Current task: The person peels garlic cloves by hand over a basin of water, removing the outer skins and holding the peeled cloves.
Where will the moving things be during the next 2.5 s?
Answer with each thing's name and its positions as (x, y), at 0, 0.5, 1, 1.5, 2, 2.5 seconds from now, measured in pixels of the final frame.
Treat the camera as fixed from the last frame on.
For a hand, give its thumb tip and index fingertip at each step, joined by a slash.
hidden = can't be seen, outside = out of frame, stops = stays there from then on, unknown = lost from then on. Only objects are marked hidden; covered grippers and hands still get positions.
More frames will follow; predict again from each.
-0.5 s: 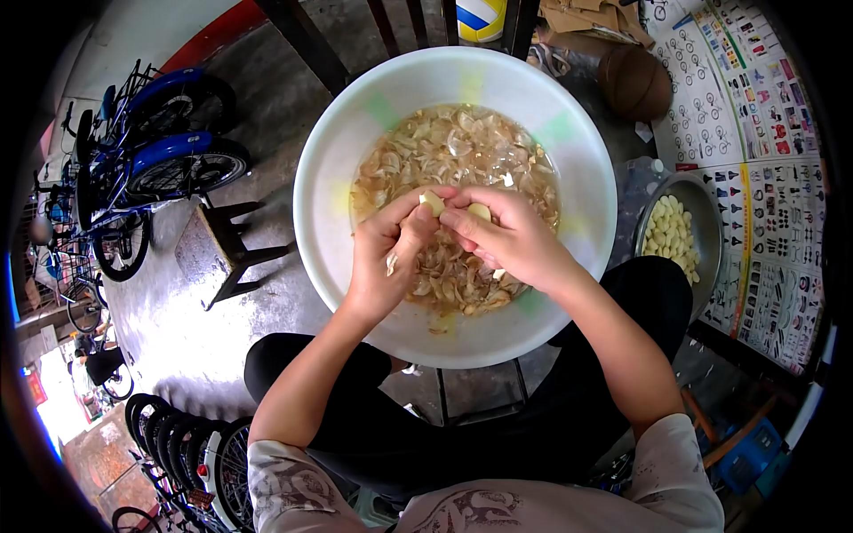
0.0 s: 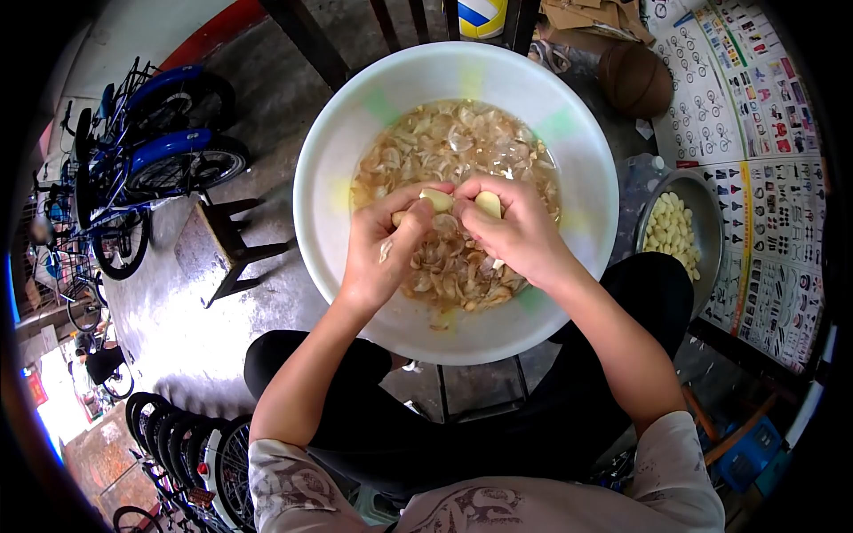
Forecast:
garlic clove: (436, 200) (443, 196) (443, 206) (410, 183) (429, 193) (396, 208)
small peeled garlic clove: (399, 217) (396, 214) (394, 212) (365, 197) (380, 207) (381, 216)
left hand: (426, 205)/(442, 198) (427, 201)/(434, 229) (436, 207)/(439, 209) (407, 185)/(414, 187) (423, 201)/(426, 193) (416, 211)/(414, 201)
right hand: (458, 213)/(453, 217) (460, 204)/(463, 208) (453, 213)/(459, 216) (451, 222)/(458, 220) (475, 227)/(485, 228) (440, 209)/(445, 196)

